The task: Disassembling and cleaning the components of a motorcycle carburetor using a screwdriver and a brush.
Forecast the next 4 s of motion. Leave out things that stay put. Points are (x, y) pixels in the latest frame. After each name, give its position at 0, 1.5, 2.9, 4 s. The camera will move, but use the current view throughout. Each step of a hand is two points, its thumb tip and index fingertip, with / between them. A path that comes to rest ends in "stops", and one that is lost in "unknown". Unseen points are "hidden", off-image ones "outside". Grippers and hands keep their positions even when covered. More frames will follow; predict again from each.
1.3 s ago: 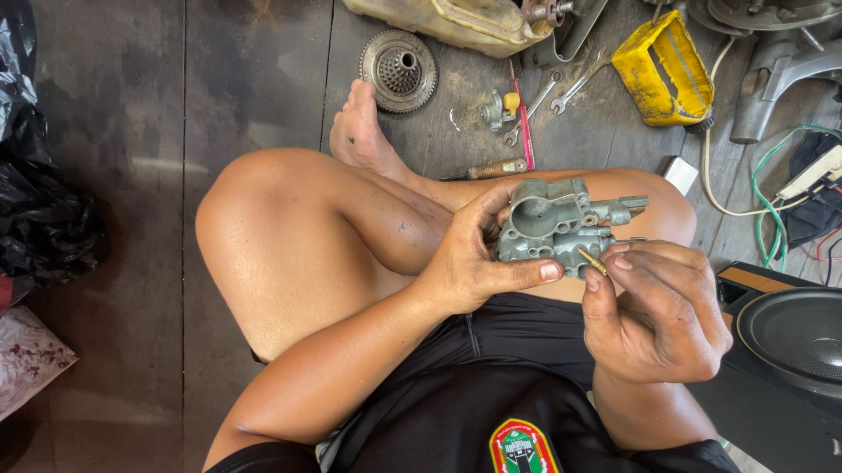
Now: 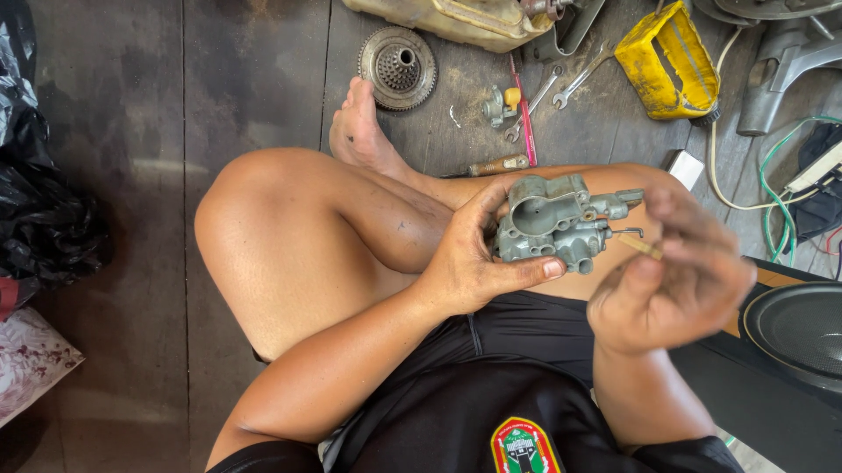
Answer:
small brass carburetor jet: (641, 246) (661, 170) (667, 171) (681, 159)
left hand: (555, 277)/(544, 189) (544, 310)/(531, 207) (535, 289)/(526, 205) (530, 267)/(497, 157)
right hand: (655, 264)/(677, 245) (561, 284)/(670, 163) (557, 277)/(676, 162) (694, 175)/(667, 159)

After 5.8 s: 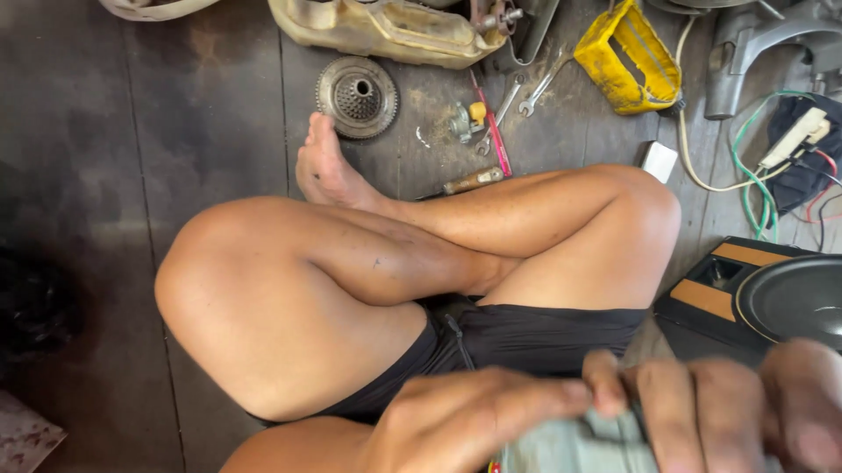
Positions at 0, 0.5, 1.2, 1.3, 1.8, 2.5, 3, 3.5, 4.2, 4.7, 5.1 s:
gray metal carburetor body: (579, 447) (520, 252) (508, 233) (506, 232) (505, 226) (370, 153) (379, 155) (436, 175) (452, 191) (454, 199) (450, 201)
small brass carburetor jet: (662, 233) (675, 235) (549, 247) (541, 241) hidden hidden hidden hidden hidden hidden hidden
brown-handled screwdriver: (467, 181) (467, 181) (467, 181) (467, 181) (458, 180) (450, 179) (447, 150) (658, 191) (590, 265) (566, 275) (570, 256)
left hand: (547, 459)/(577, 403) (535, 310)/(498, 204) (524, 285)/(487, 193) (524, 284)/(492, 196) (517, 278)/(483, 185) (397, 197)/(335, 136) (406, 196)/(340, 136) (463, 226)/(405, 155) (477, 242)/(429, 163) (477, 248)/(439, 166) (477, 247)/(435, 167)
right hand: (815, 461)/(812, 434) (694, 246)/(708, 228) (546, 248)/(577, 250) (537, 242)/(560, 245) (607, 229)/(633, 204) (475, 177)/(469, 156) (467, 161)/(468, 135) (697, 217)/(755, 158) (608, 304)/(707, 282) (590, 358)/(623, 319) (570, 284)/(627, 251)

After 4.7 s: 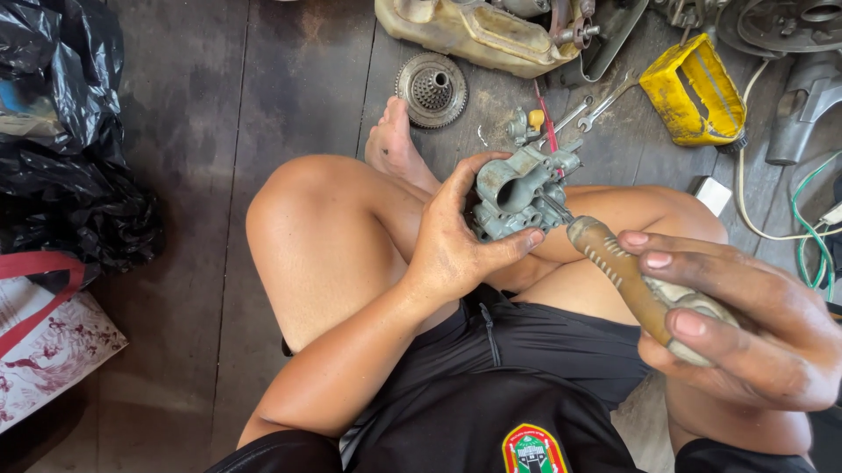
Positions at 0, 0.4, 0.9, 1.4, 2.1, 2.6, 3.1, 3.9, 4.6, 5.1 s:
brown-handled screwdriver: (625, 273) (631, 256) (639, 237) (632, 224) (647, 217) (645, 221) (643, 233) (634, 224) (640, 213) (635, 239)
right hand: (636, 360)/(678, 323) (626, 287)/(691, 262) (641, 258)/(715, 202) (618, 261)/(673, 177) (673, 232)/(718, 193) (650, 243)/(714, 219) (671, 240)/(727, 251) (664, 246)/(719, 207) (670, 219)/(725, 170) (649, 254)/(729, 280)

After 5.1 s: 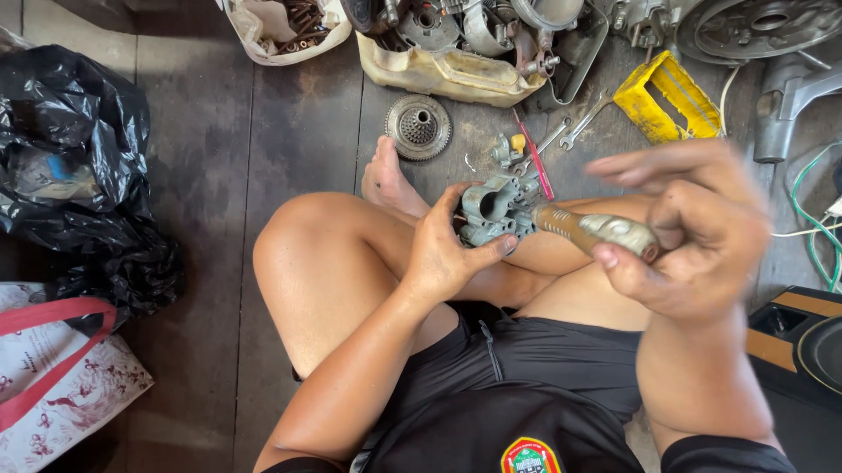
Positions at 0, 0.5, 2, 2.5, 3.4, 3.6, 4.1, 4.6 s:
brown-handled screwdriver: (583, 230) (578, 208) (568, 254) (545, 257) (550, 285) (548, 281) (574, 281) (567, 284)
left hand: (510, 246)/(484, 191) (511, 247)/(487, 195) (503, 235)/(483, 177) (494, 235)/(495, 178) (494, 258)/(492, 198) (495, 252)/(483, 191) (493, 255)/(477, 190) (501, 257)/(482, 192)
right hand: (596, 242)/(672, 258) (595, 235)/(589, 171) (582, 276)/(581, 247) (560, 277)/(547, 264) (551, 311)/(552, 276) (555, 304)/(551, 263) (580, 306)/(583, 276) (567, 309)/(574, 273)

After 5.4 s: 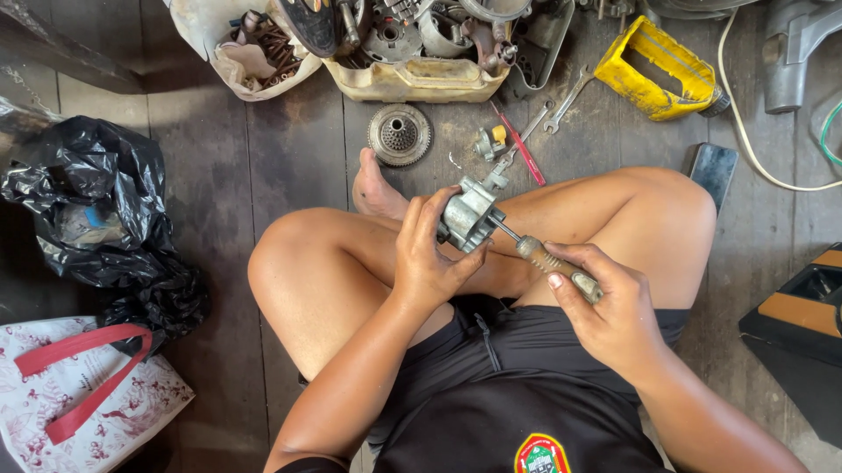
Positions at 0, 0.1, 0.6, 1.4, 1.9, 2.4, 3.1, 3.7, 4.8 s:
gray metal carburetor body: (471, 214) (470, 213) (467, 208) (470, 227) (473, 234) (478, 234) (481, 240) stops
brown-handled screwdriver: (547, 261) (545, 262) (536, 237) (501, 219) (515, 223) (506, 228) (505, 234) (519, 234) (526, 233)
left hand: (492, 238)/(456, 187) (491, 237)/(456, 186) (487, 230)/(450, 186) (470, 245)/(461, 213) (472, 253)/(468, 217) (474, 250)/(472, 218) (470, 251)/(476, 227) (472, 260)/(477, 228) (477, 262)/(478, 225)
right hand: (552, 276)/(544, 253) (550, 278)/(541, 254) (544, 266)/(574, 219) (490, 239)/(496, 172) (488, 243)/(534, 193) (489, 248)/(519, 197) (506, 256)/(513, 221) (529, 304)/(552, 215) (527, 266)/(558, 210)

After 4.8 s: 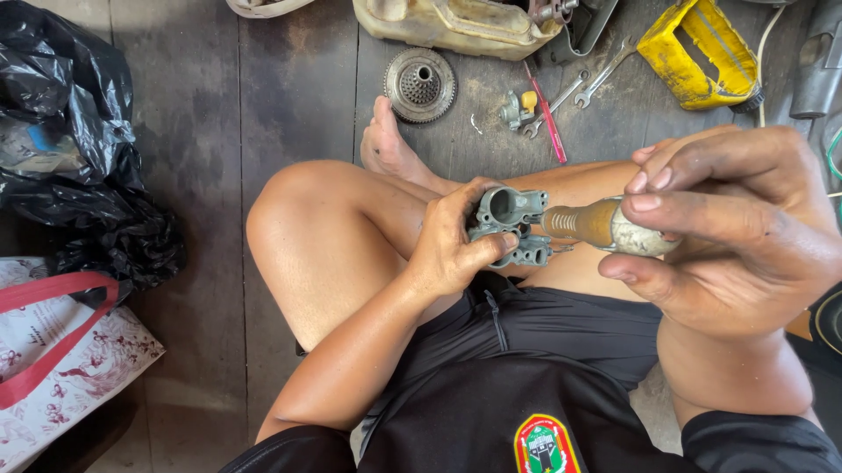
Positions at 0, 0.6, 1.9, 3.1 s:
brown-handled screwdriver: (599, 225) (594, 223) hidden (537, 169)
left hand: (507, 245)/(509, 202) (508, 247)/(509, 202) (528, 259)/(523, 185) (534, 263)/(526, 184)
right hand: (592, 262)/(646, 203) (634, 264)/(642, 217) unknown

